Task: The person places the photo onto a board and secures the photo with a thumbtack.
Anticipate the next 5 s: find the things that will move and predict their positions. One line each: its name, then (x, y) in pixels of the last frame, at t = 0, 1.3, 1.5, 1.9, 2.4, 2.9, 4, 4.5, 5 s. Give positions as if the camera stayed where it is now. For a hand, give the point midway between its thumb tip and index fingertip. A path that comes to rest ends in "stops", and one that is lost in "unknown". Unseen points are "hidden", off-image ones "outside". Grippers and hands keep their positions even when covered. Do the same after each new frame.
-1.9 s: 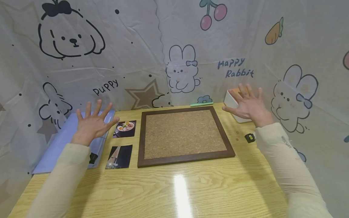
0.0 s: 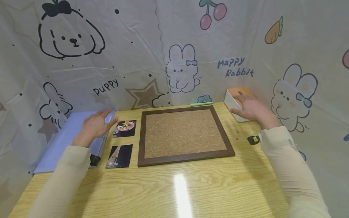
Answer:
ramen bowl photo: (125, 129) (125, 129) (126, 128) (126, 128) (126, 128) (127, 128) (129, 128) (129, 126) (140, 127)
small thumbtack: (238, 131) (238, 131) (238, 131) (238, 131) (237, 131) (237, 131) (234, 129) (226, 128) (214, 127)
left hand: (116, 113) (122, 124) (123, 125) (124, 127) (124, 129) (124, 129) (121, 129) (122, 127) (133, 128)
right hand: (230, 103) (232, 123) (234, 125) (236, 129) (235, 130) (236, 131) (233, 128) (225, 127) (213, 125)

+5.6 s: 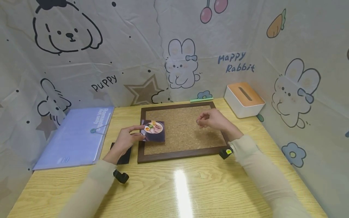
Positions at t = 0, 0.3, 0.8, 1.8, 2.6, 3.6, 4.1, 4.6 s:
ramen bowl photo: (153, 131) (157, 134) (160, 136) stops
small thumbtack: (197, 123) (189, 123) (177, 125) (162, 130) stops
left hand: (145, 130) (149, 133) (152, 135) (154, 138) (154, 137) (154, 138) (151, 135) (144, 133)
right hand: (196, 122) (189, 123) (178, 125) (163, 130) (162, 129) (163, 130) (168, 129) (177, 126)

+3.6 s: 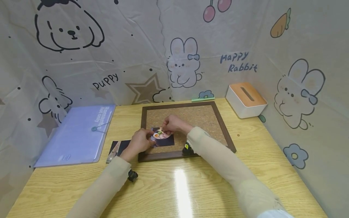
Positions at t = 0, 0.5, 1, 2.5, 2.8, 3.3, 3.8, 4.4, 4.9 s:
night tower photo: (118, 150) (118, 150) (118, 150) (118, 150) (125, 152) (125, 152) (125, 152) (125, 154) (124, 147)
left hand: (155, 137) (152, 134) (145, 132) (122, 143) (123, 146) (121, 146) (121, 147) (120, 146) (117, 138)
right hand: (164, 129) (169, 128) (178, 126) (216, 122) (222, 122) (230, 125) (235, 131) (236, 133) (235, 128)

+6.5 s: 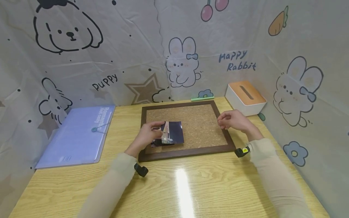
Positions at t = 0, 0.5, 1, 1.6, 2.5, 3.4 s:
night tower photo: (172, 133) (185, 132) (193, 133) (199, 134) stops
small thumbtack: (219, 122) (211, 121) (205, 122) (200, 125) stops
left hand: (163, 127) (176, 127) (185, 128) stops
right hand: (217, 121) (210, 120) (205, 121) (199, 124) stops

